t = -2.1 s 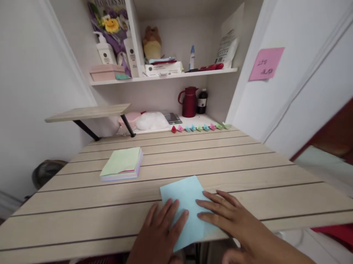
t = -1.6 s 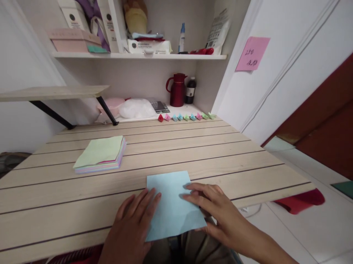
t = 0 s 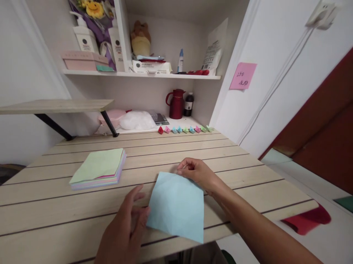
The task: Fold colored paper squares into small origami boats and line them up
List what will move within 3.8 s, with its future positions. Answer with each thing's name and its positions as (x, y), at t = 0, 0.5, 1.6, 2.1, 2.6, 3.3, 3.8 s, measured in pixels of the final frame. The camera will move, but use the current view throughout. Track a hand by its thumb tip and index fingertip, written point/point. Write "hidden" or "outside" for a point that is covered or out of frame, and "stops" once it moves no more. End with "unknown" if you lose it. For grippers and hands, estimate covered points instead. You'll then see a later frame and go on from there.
light blue paper square: (176, 205) (183, 226) (168, 208) (167, 215) (174, 217) (179, 224) (172, 207)
left hand: (144, 205)/(141, 186) (159, 252)/(176, 238) (184, 239)/(180, 215) (178, 243)/(173, 224) (171, 244)/(173, 222) (177, 253)/(176, 227) (184, 240)/(176, 215)
right hand: (178, 173)/(180, 172) (199, 204)/(193, 195) (183, 208)/(177, 187) (181, 207)/(176, 194) (203, 217)/(196, 194) (201, 253)/(190, 235) (184, 198)/(188, 199)

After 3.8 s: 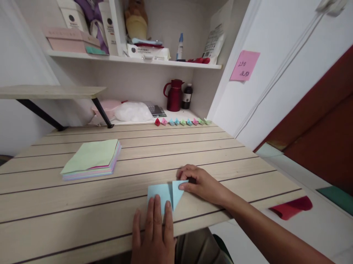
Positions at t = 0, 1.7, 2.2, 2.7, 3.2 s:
light blue paper square: (167, 197) (166, 197) (166, 199) (190, 210) (179, 203)
left hand: (177, 227)/(170, 204) (159, 225)/(174, 201) (167, 222)/(174, 205) unknown
right hand: (178, 187)/(183, 188) (178, 216)/(169, 192) (182, 248)/(175, 202) (187, 212)/(191, 210) (165, 196)/(166, 193)

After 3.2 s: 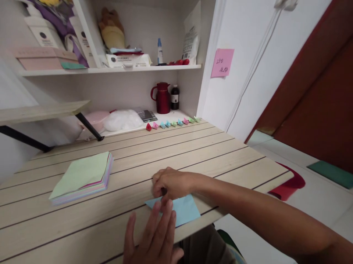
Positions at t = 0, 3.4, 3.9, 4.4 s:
light blue paper square: (176, 209) (165, 206) (176, 229) (145, 183)
right hand: (162, 204)/(163, 201) (187, 237)/(174, 201) (196, 238)/(180, 214) (184, 153)/(172, 151)

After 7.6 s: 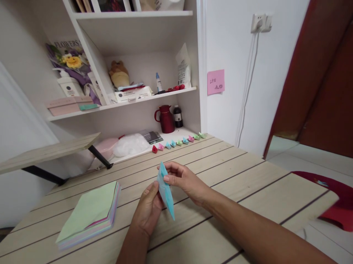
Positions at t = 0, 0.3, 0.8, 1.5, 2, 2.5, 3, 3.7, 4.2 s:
light blue paper square: (165, 191) (167, 187) (171, 192) (171, 208) (170, 215) (167, 218) (170, 225) (173, 230) (175, 229)
left hand: (160, 180)/(165, 180) (159, 180)/(165, 177) (165, 182)/(169, 183) (163, 206)/(164, 195) (160, 215)/(162, 202) (150, 212)/(164, 201) (129, 255)/(155, 229) (166, 243)/(171, 224) (166, 234)/(174, 225)
right hand: (164, 179)/(161, 171) (165, 181)/(161, 170) (170, 186)/(165, 178) (172, 201)/(168, 194) (173, 208)/(163, 204) (178, 232)/(164, 212) (183, 224)/(169, 214) (183, 223)/(171, 214) (182, 223)/(171, 215)

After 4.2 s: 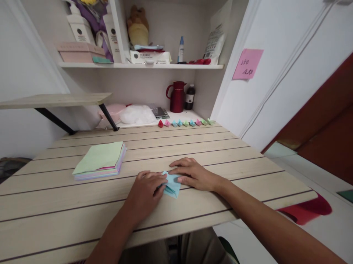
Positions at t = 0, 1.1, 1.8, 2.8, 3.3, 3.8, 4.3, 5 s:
left hand: (163, 187)/(171, 182) (164, 179)/(168, 181) (163, 187)/(167, 185) (162, 180)/(167, 184) (153, 190)/(168, 181) (163, 181)/(167, 180) (159, 184)/(168, 179) (162, 178)/(165, 181)
right hand: (178, 182)/(170, 175) (179, 188)/(173, 177) (174, 181)/(176, 181) (175, 188)/(172, 179) (177, 186)/(171, 181) (175, 181)/(172, 180) (175, 179)/(172, 180) (176, 191)/(171, 179)

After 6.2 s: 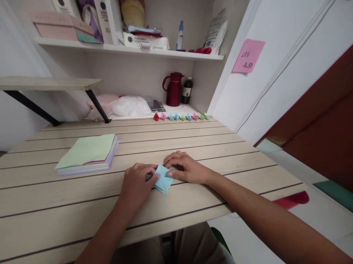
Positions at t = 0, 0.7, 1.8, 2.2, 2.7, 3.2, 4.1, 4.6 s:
left hand: (157, 176)/(157, 179) (153, 183)/(156, 167) (152, 186)/(167, 182) (151, 185)/(166, 180) (150, 187)/(166, 182) (147, 184)/(159, 181) (150, 185)/(164, 178) (152, 184)/(167, 178)
right hand: (167, 177)/(166, 172) (164, 174)/(166, 171) (168, 170)/(169, 174) (172, 190)/(165, 171) (170, 182)/(171, 174) (167, 173)/(172, 173) (175, 172)/(164, 163) (167, 170)/(166, 163)

